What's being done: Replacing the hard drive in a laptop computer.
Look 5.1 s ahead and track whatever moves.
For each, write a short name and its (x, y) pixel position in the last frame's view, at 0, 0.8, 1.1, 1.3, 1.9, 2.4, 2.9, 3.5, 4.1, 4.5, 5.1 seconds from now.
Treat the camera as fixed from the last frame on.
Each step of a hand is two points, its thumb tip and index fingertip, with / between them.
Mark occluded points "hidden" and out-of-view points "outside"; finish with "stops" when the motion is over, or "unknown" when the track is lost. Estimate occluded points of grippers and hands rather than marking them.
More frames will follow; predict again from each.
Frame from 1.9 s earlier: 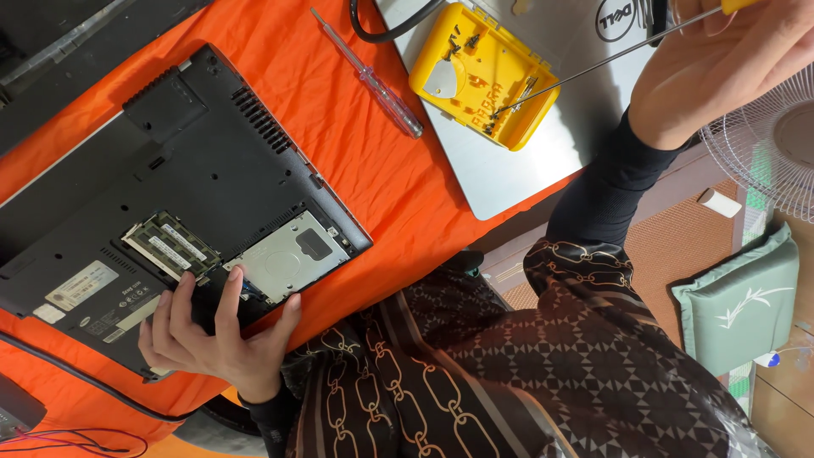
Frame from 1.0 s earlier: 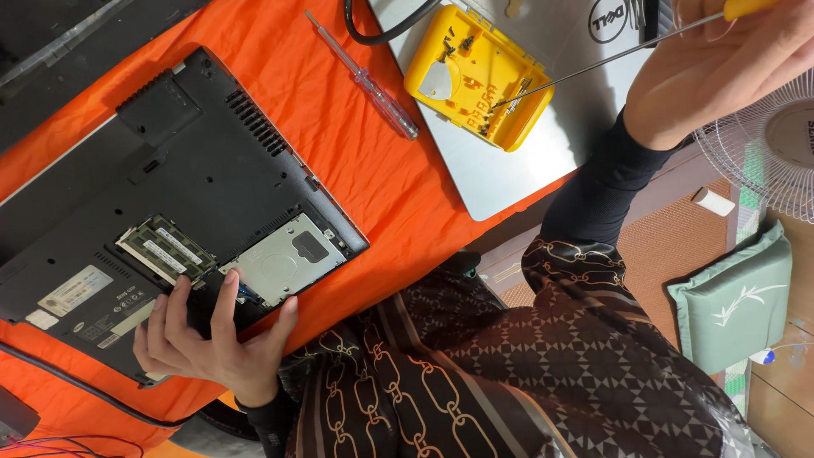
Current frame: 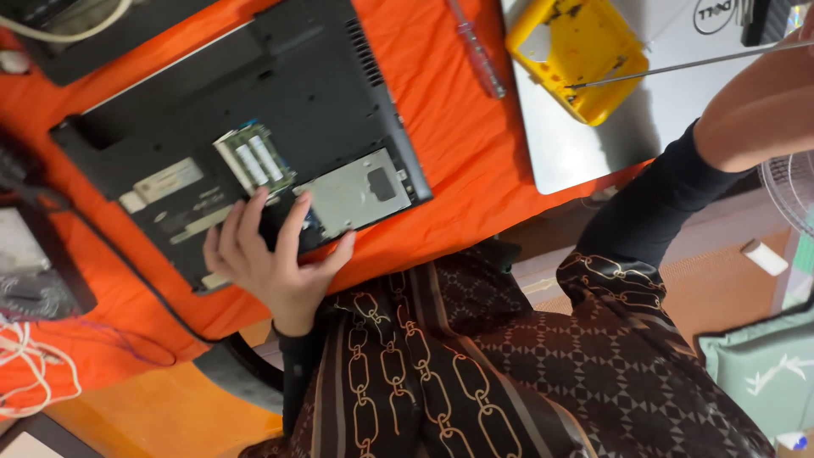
yellow-handled long screwdriver: (738, 56) outside (502, 32) (497, 35) (482, 25) (469, 29) (348, 115) (388, 80) outside outside outside
left hand: (348, 224)/(305, 200) (344, 204)/(293, 174) (343, 203)/(293, 173) (343, 203)/(293, 171) (341, 197)/(290, 166) (340, 191)/(288, 159) (339, 186)/(285, 150) (337, 180)/(279, 140) (333, 174)/(275, 133) (333, 169)/(273, 127) (332, 167)/(270, 125)
right hand: outside outside outside outside outside outside (318, 78)/(308, 48) (388, 49)/outside outside outside outside

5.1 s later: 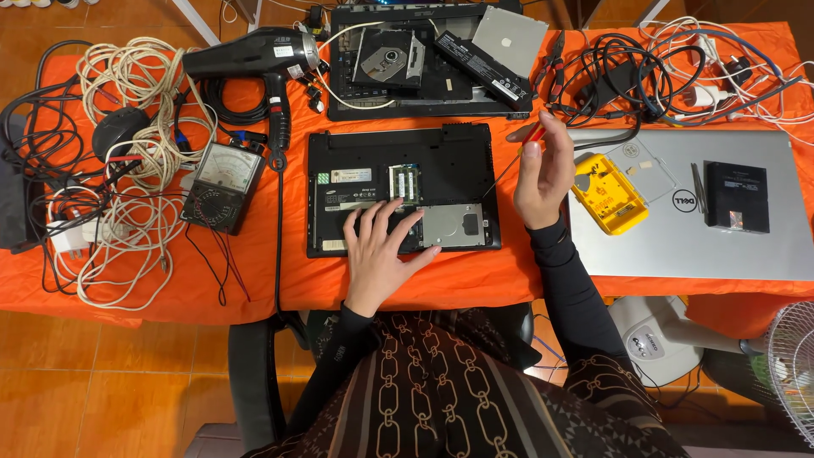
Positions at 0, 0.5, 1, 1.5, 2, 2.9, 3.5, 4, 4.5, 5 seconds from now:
right hand: (530, 146)/(542, 115) (515, 148)/(538, 126) (520, 151)/(540, 130) (518, 150)/(536, 132) (520, 148)/(539, 126) (523, 148)/(539, 132) (529, 149)/(552, 127) (522, 152)/(540, 132) stops

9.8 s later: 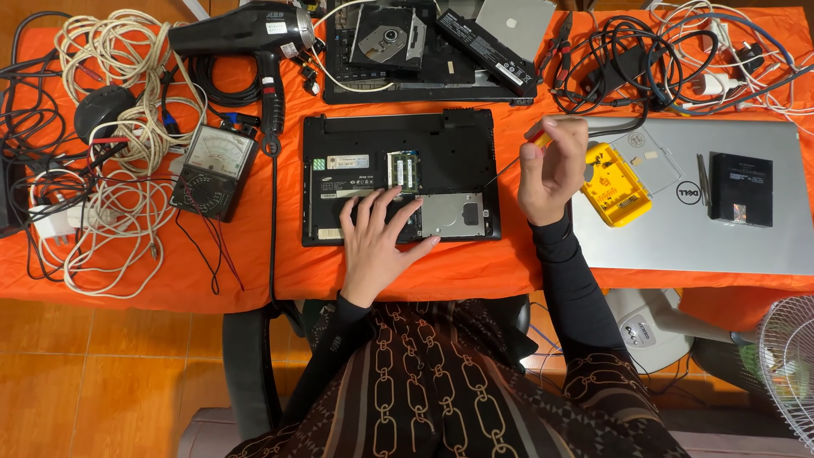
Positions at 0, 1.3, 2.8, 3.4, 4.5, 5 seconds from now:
yellow-handled long screwdriver: (528, 150) (523, 149) (524, 146) (519, 145) (516, 146) (510, 147)
right hand: (525, 144)/(544, 123) (532, 143)/(541, 117) (533, 141)/(540, 114) (526, 137)/(524, 116) stops

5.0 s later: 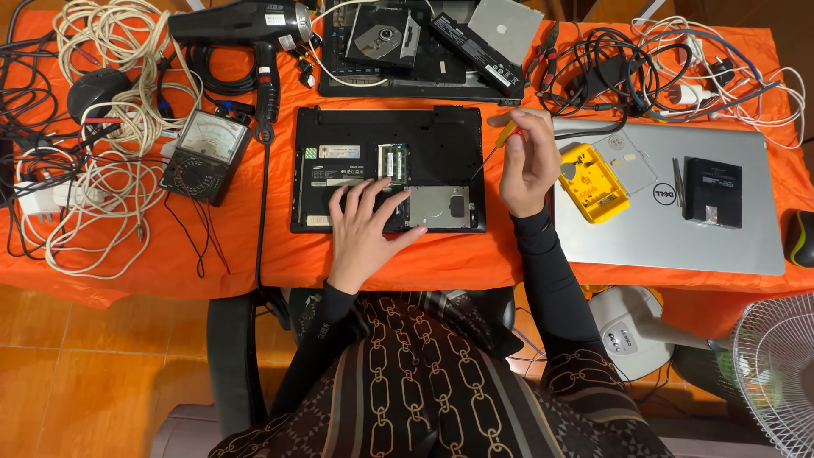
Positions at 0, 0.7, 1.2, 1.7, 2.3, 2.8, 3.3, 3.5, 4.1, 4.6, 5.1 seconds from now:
left hand: (423, 230)/(405, 192) (421, 230)/(404, 193) (421, 230)/(404, 194) (421, 231)/(404, 194) (421, 225)/(405, 191) (422, 226)/(405, 191) (420, 227)/(402, 191) (420, 227)/(403, 190) (424, 232)/(386, 183) (423, 238)/(394, 190) (424, 234)/(398, 191)

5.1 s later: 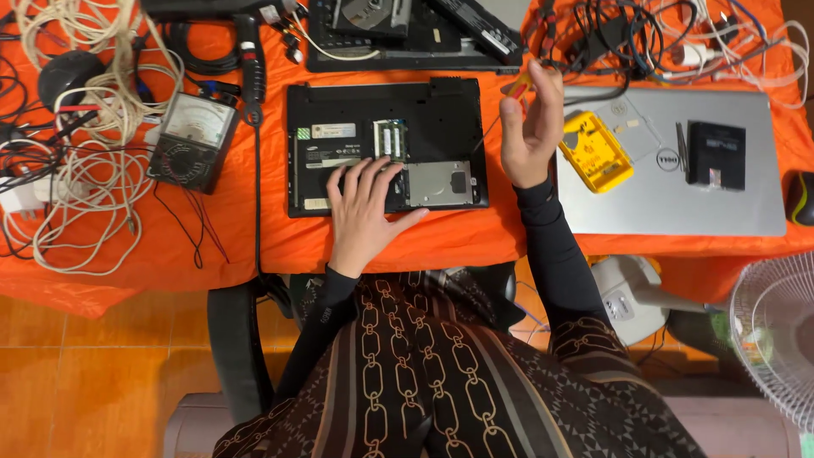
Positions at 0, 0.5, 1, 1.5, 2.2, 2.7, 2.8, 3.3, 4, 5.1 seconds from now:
left hand: (424, 210)/(395, 167) (424, 209)/(392, 163) (423, 209)/(394, 166) (422, 209)/(395, 168) (474, 266)/(485, 204) (458, 243)/(481, 207) (458, 245)/(479, 210) (462, 236)/(468, 220) (460, 245)/(475, 214) (462, 250)/(477, 215)

